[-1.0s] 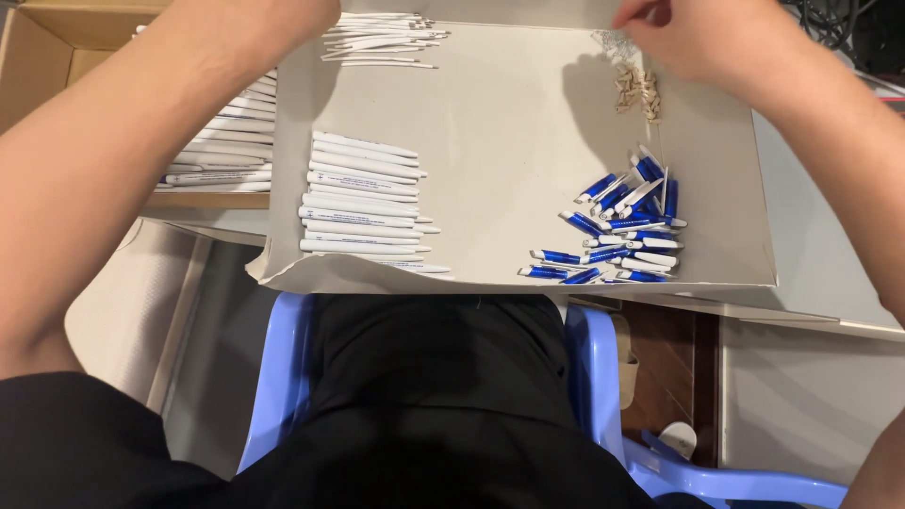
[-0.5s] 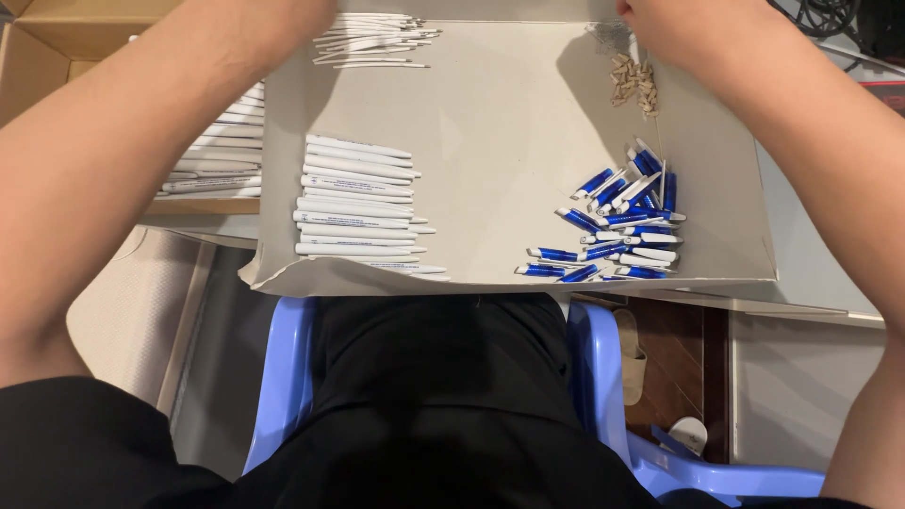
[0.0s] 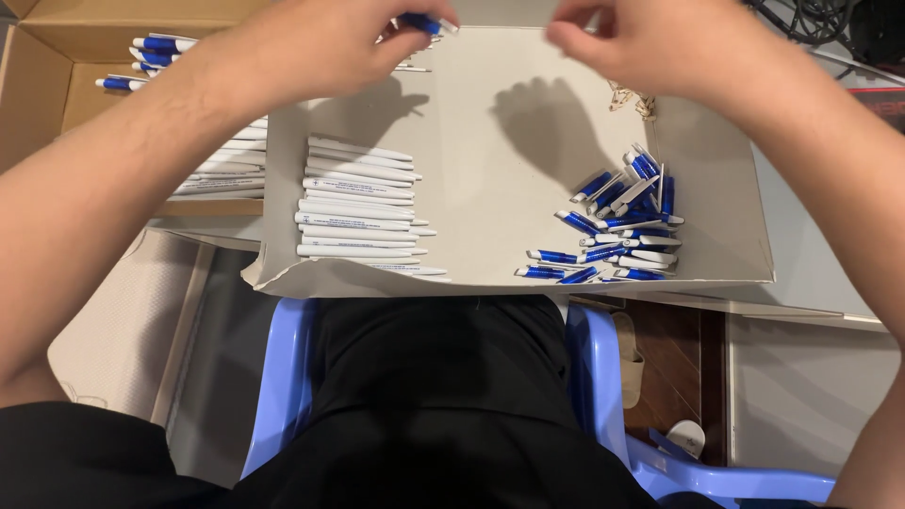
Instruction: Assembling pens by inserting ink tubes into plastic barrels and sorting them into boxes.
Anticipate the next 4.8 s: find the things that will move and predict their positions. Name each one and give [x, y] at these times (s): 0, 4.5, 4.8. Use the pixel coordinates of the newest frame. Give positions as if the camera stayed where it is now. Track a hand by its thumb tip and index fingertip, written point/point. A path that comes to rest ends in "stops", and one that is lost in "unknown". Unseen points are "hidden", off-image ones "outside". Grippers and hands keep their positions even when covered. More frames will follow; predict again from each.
right hand: [547, 37]/[546, 52] [549, 108]/[537, 109] [531, 170]/[518, 156]

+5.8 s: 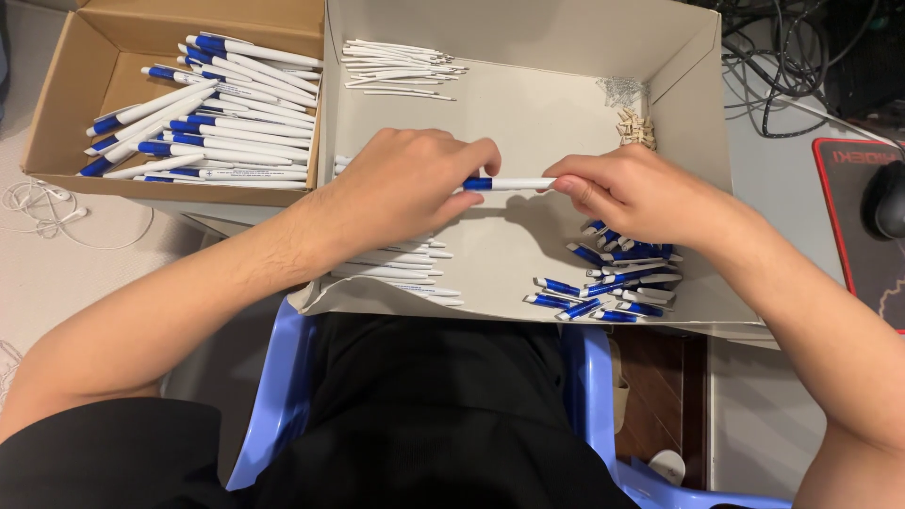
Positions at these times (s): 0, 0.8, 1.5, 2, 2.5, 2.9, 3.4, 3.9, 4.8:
white pen barrel: [526, 184] [534, 177] [533, 183] [529, 188] [530, 190] [537, 192] [538, 192] [541, 195] [533, 197]
left hand: [474, 199]/[483, 174] [485, 181]/[474, 203] [483, 189]/[486, 186] [482, 195]/[489, 186] [481, 201]/[489, 189] [481, 204]/[488, 191] stops
right hand: [561, 178]/[565, 204] [562, 175]/[570, 192] [561, 183]/[560, 198] [560, 182]/[568, 205] [559, 188]/[563, 209] stops

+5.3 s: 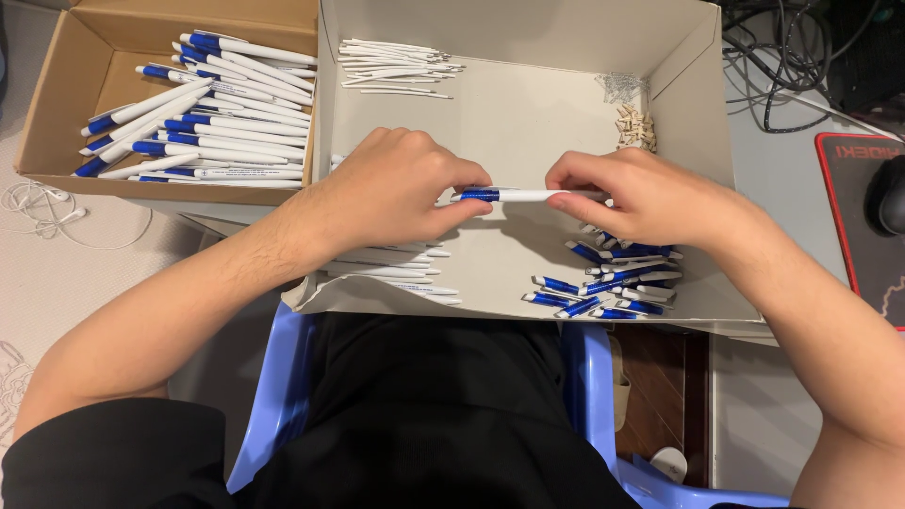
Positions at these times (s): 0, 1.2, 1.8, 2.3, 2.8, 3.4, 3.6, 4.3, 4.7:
white pen barrel: [537, 195] [541, 189] [550, 180] [547, 161] [543, 176] [541, 197] stops
blue pen cap with white clip: [478, 195] [482, 188] [488, 175] [486, 167] [481, 144] [474, 167] [474, 170] [480, 175] [482, 186]
left hand: [478, 210]/[485, 196] [484, 197]/[493, 184] [473, 165]/[466, 182] [483, 171]/[489, 158] [471, 159]/[494, 135] [488, 210]/[456, 194] [481, 209]/[458, 198] [487, 221]/[465, 205] [482, 231]/[469, 215]
right hand: [560, 197]/[560, 202] [560, 196]/[553, 198] [567, 191]/[555, 185] [563, 179]/[557, 181] [559, 180]/[538, 173] [552, 206]/[530, 195] stops

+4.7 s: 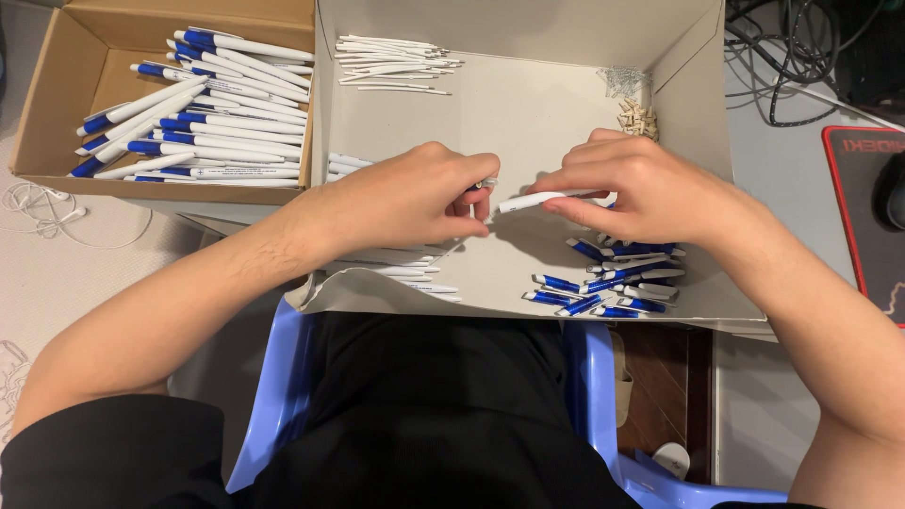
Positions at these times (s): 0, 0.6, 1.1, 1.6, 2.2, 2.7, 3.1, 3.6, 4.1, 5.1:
white pen barrel: [540, 199] [561, 176] [412, 198] [351, 203] hidden hidden hidden hidden hidden hidden
blue pen cap with white clip: [481, 184] [387, 95] [280, 54] [283, 60] [310, 58] [298, 35] [427, 94] [463, 113] [431, 56] [408, 28]
thin white ink refill: [461, 242] [428, 164] [362, 118] [360, 120] [407, 100] [484, 94] [514, 104] [490, 123] [505, 107] [453, 69]
left hand: [481, 229]/[468, 213] [446, 142]/[389, 121] [369, 90]/[286, 80] [366, 99]/[285, 94] [402, 80]/[314, 77] [403, 45]/[345, 79] [473, 158]/[419, 125] [494, 182]/[446, 134] [499, 94]/[430, 87] [438, 74]/[403, 60]
right hand: [551, 207]/[528, 197] [585, 175]/[561, 173] [449, 209]/[435, 202] [374, 217]/[379, 220] [415, 130]/[410, 138] [504, 108]/[501, 126] [510, 131]/[509, 133] [489, 145]/[476, 154] [503, 125]/[495, 128] [633, 61]/[638, 81]

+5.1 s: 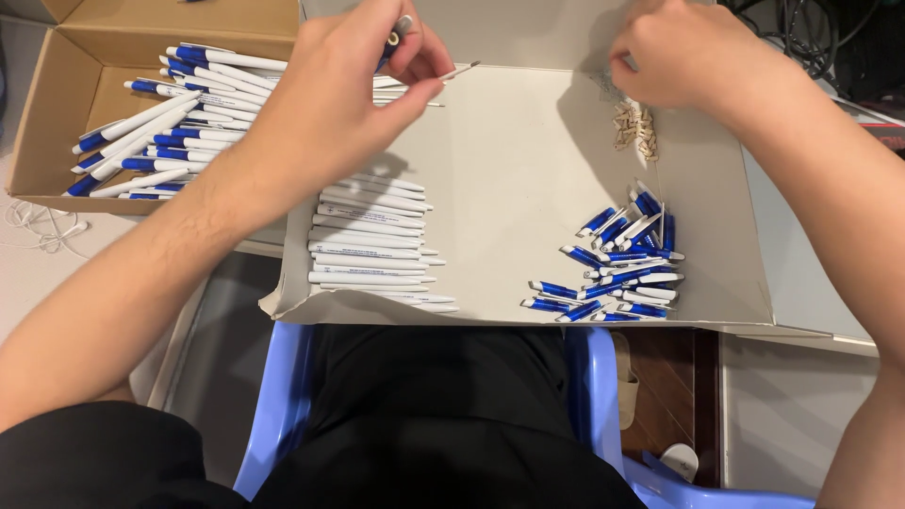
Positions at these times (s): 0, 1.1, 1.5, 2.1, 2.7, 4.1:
blue pen cap with white clip: [394, 38] hidden hidden [485, 236] [493, 198] [445, 128]
left hand: [427, 83]/[390, 70] [354, 45]/[370, 58] [445, 88]/[461, 80] [489, 259]/[489, 244] [517, 213]/[497, 201] [434, 139]/[470, 114]
right hand: [628, 61]/[633, 81] [608, 102]/[607, 96] [571, 105]/[566, 107] [515, 237]/[501, 217] [509, 225]/[499, 240] [647, 102]/[652, 108]

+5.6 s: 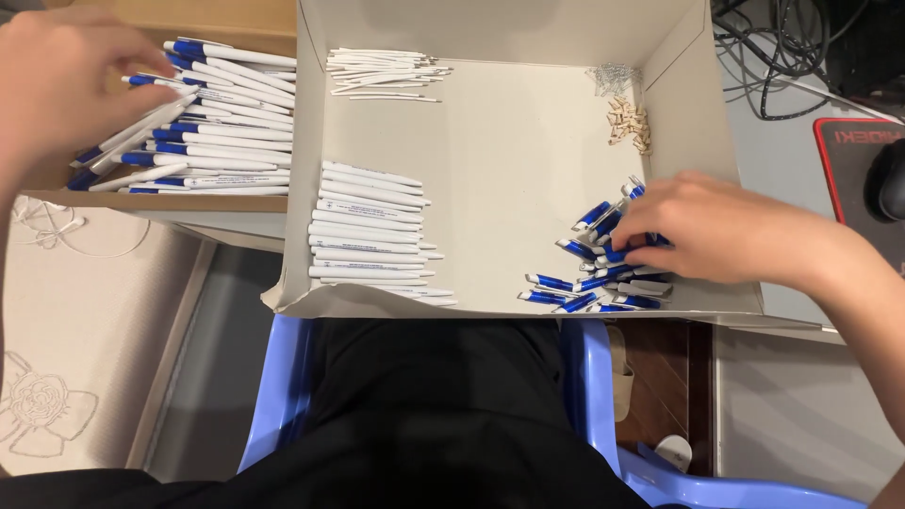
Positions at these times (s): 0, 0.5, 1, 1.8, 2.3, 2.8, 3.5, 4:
white pen with blue cap: [233, 54] [233, 54] [235, 65] [505, 153] [494, 175] [493, 168] [496, 169] [497, 176]
left hand: [173, 85]/[164, 74] [158, 69]/[152, 45] [195, 71]/[197, 58] [447, 151]/[454, 143] [457, 182]/[467, 181] [455, 170]/[449, 169] [457, 180]/[457, 169] [463, 186]/[455, 189]
right hand: [628, 259]/[623, 256] [632, 253]/[635, 250] [619, 247]/[631, 246] [536, 183]/[525, 94] [526, 182]/[514, 173] [533, 163]/[520, 167] [530, 169]/[522, 185] [539, 171]/[545, 200]

